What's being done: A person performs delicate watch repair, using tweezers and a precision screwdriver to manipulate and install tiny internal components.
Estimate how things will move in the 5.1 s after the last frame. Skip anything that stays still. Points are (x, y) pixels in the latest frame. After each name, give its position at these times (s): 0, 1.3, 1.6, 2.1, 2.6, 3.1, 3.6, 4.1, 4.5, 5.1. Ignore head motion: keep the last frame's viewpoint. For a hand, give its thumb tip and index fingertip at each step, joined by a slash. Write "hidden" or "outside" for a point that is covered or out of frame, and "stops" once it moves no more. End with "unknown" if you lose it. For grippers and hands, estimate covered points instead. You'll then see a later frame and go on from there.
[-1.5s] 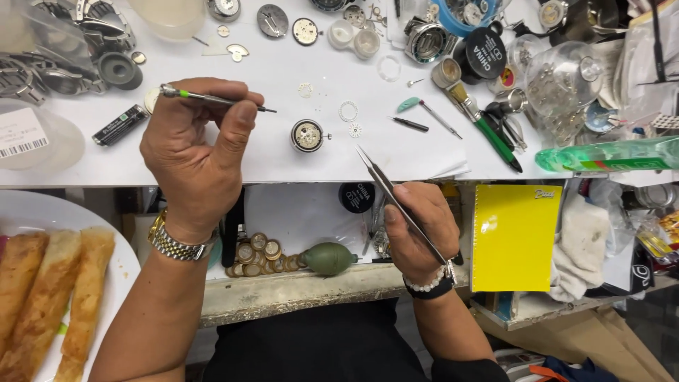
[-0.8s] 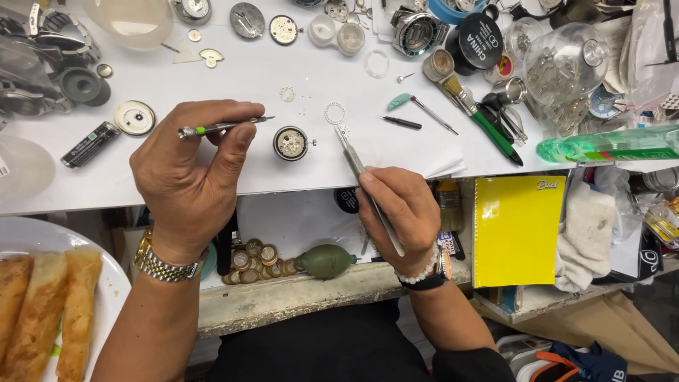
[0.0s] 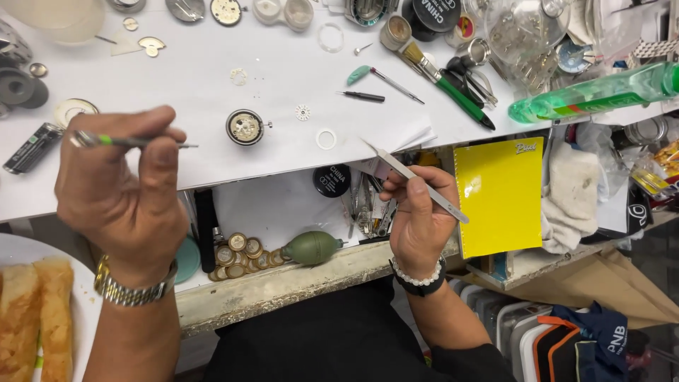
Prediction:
precision screwdriver with green band: (129, 142) (279, 185) (257, 229) (246, 232) (275, 247) (293, 188) (296, 187) (297, 182) stops
metal tweezers: (416, 180) (420, 120) stops
green-handled brush: (450, 87) (448, 86) (423, 150) (327, 328) (450, 215) (402, 108) (380, 105) (379, 106) (357, 108) (359, 112)
left hand: (164, 140)/(156, 121) (294, 179)/(295, 167) (283, 228)/(308, 219) (251, 231)/(278, 236) (296, 229)/(296, 209) (306, 174)/(305, 170) (307, 171)/(307, 166) stops
right hand: (418, 182)/(415, 172) (446, 93)/(455, 86) (430, 158)/(434, 151) outside/(307, 311) (434, 211)/(413, 199) (363, 121)/(364, 115) (345, 116)/(349, 112) (341, 117)/(348, 114) (320, 129)/(324, 124) (325, 122)/(329, 118)

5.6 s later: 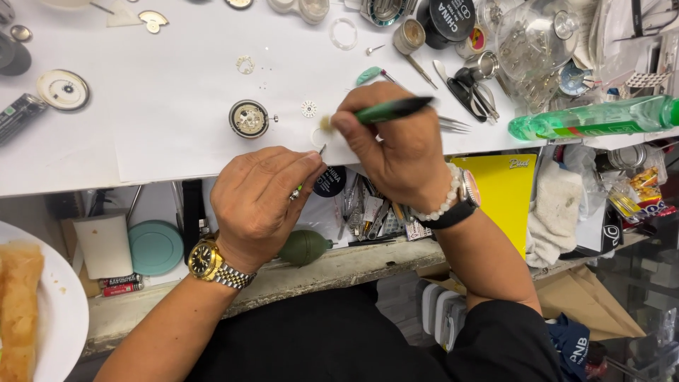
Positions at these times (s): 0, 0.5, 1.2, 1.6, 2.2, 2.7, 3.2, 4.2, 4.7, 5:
precision screwdriver with green band: (304, 178) (293, 180) (292, 176) stops
green-handled brush: (377, 112) (404, 104) (353, 116) (375, 106) (371, 107) (374, 94) (381, 106) (448, 105) stops
left hand: (318, 165)/(316, 158) (308, 166)/(304, 160) stops
right hand: (341, 123)/(342, 120) (361, 111)/(360, 107) (322, 128)/(325, 126) (332, 121)/(332, 122) (335, 117)/(333, 115) (337, 103)/(337, 103) (342, 121)/(340, 119) (399, 161)/(407, 162) (287, 275)/(278, 237) (305, 254)/(287, 245)

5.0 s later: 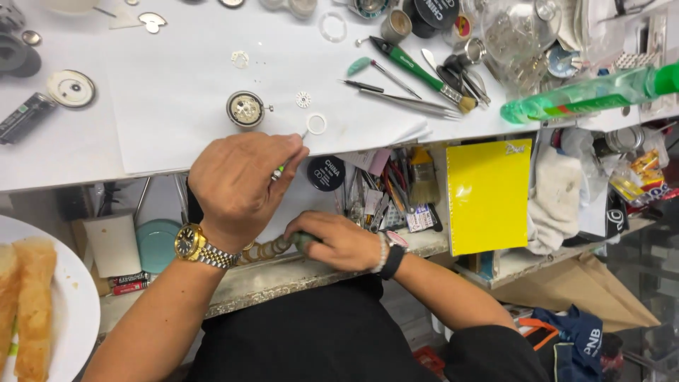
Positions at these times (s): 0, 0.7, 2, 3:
precision screwdriver with green band: (287, 159) (289, 160) (279, 177) (277, 175)
metal tweezers: (411, 104) (411, 104) (411, 104) (363, 204)
olive green rubber air blower: (306, 241) (347, 80) (302, 247) (302, 247)
left hand: (303, 147)/(297, 142) (302, 144)/(298, 143) (296, 170)/(296, 158) (293, 169)/(290, 160)
right hand: (308, 244)/(289, 237) (411, 31)/(352, 63) (338, 199)/(338, 189) (367, 201)/(366, 194)

